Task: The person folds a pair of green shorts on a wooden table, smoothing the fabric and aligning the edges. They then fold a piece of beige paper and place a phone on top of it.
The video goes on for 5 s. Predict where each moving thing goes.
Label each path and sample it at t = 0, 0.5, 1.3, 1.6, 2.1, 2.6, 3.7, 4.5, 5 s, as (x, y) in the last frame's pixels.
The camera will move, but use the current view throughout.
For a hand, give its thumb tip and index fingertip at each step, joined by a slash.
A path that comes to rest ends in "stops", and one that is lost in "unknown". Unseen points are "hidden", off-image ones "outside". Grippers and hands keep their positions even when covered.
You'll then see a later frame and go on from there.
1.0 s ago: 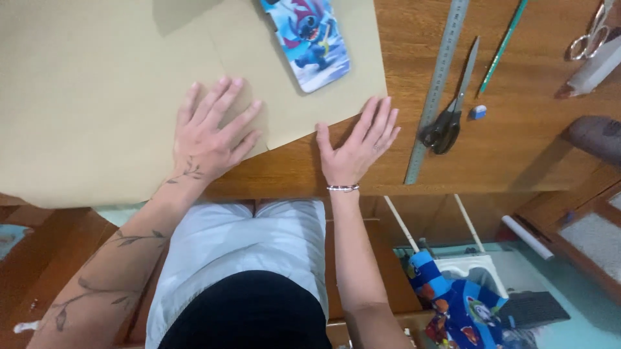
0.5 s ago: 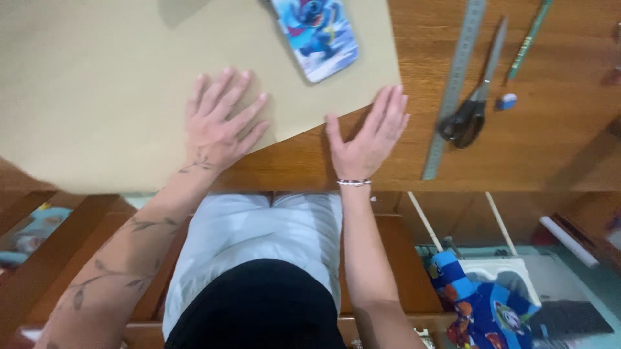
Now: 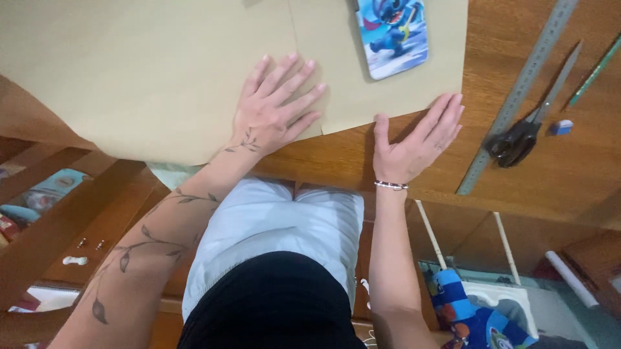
narrow beige paper piece: (351, 19) (351, 19) (351, 19) (351, 19) outside outside outside outside outside
left hand: (322, 110)/(325, 86) (330, 121)/(325, 85) (326, 127)/(326, 86) (367, 89)/(365, 68) outside outside outside outside outside
right hand: (382, 113)/(447, 97) (348, 120)/(448, 95) (338, 116)/(439, 78) (339, 121)/(436, 80) (334, 116)/(441, 82) stops

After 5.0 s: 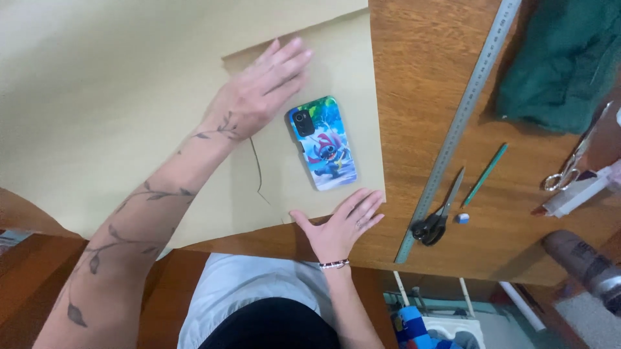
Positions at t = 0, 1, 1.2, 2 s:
green pencil: (484, 174) (494, 175) (437, 184) (280, 137)
left hand: (298, 86)/(309, 72) (264, 132)/(256, 88) (261, 156)/(240, 76) (261, 163)/(238, 69)
right hand: (291, 211)/(368, 191) (486, 187)/(497, 179) (407, 177)/(415, 176) (260, 135)/(265, 136)

